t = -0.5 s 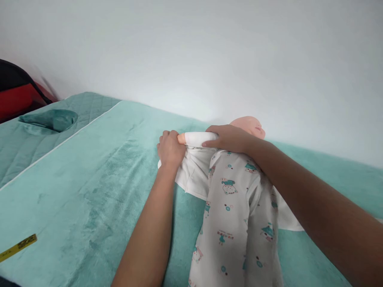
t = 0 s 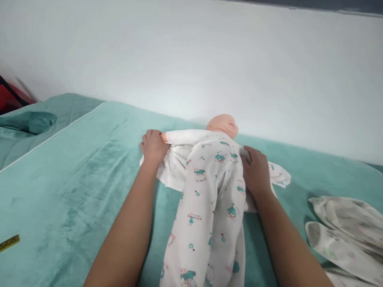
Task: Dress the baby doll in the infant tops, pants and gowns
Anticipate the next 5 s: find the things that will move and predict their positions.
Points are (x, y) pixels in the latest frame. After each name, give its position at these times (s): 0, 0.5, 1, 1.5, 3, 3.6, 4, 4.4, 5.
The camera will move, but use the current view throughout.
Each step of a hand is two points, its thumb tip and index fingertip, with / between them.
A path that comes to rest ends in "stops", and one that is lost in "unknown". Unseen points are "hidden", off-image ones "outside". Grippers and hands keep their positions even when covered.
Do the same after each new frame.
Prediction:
baby doll: (212, 140) (220, 141) (216, 142) (206, 139) (202, 137) (199, 143) stops
white printed baby pants: (208, 211) (208, 211) (208, 211) (208, 211) (208, 211) (200, 212) (200, 216) (200, 222) (200, 226)
white infant top: (177, 166) (255, 195) (254, 193) (248, 187) (242, 192) stops
left hand: (166, 142)/(164, 136) (243, 154)/(247, 150) (244, 158)/(242, 149) (232, 155)/(231, 147) (230, 147)/(228, 141) (193, 154)/(186, 141) (193, 157)/(185, 148) (194, 157)/(183, 159) (187, 160)/(175, 169)
right hand: (244, 158)/(242, 149) (244, 155)/(242, 143) (250, 152)/(246, 146) (254, 155)/(248, 147) (263, 145)/(260, 142) (217, 161)/(220, 149) (215, 165)/(222, 157) (215, 163)/(227, 161) (222, 166)/(232, 172)

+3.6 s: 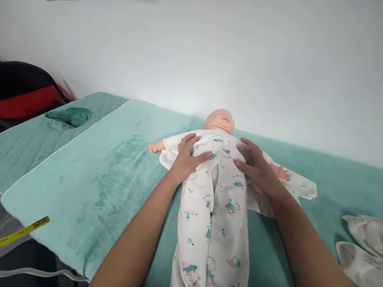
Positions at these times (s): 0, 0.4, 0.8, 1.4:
white printed baby pants: (213, 211) (212, 215) (213, 221) (212, 225)
left hand: (209, 154)/(203, 140) (209, 157)/(201, 147) (210, 157)/(199, 157) (203, 159)/(192, 166)
right hand: (234, 163)/(237, 151) (231, 166)/(239, 159) (231, 165)/(244, 164) (239, 169)/(249, 175)

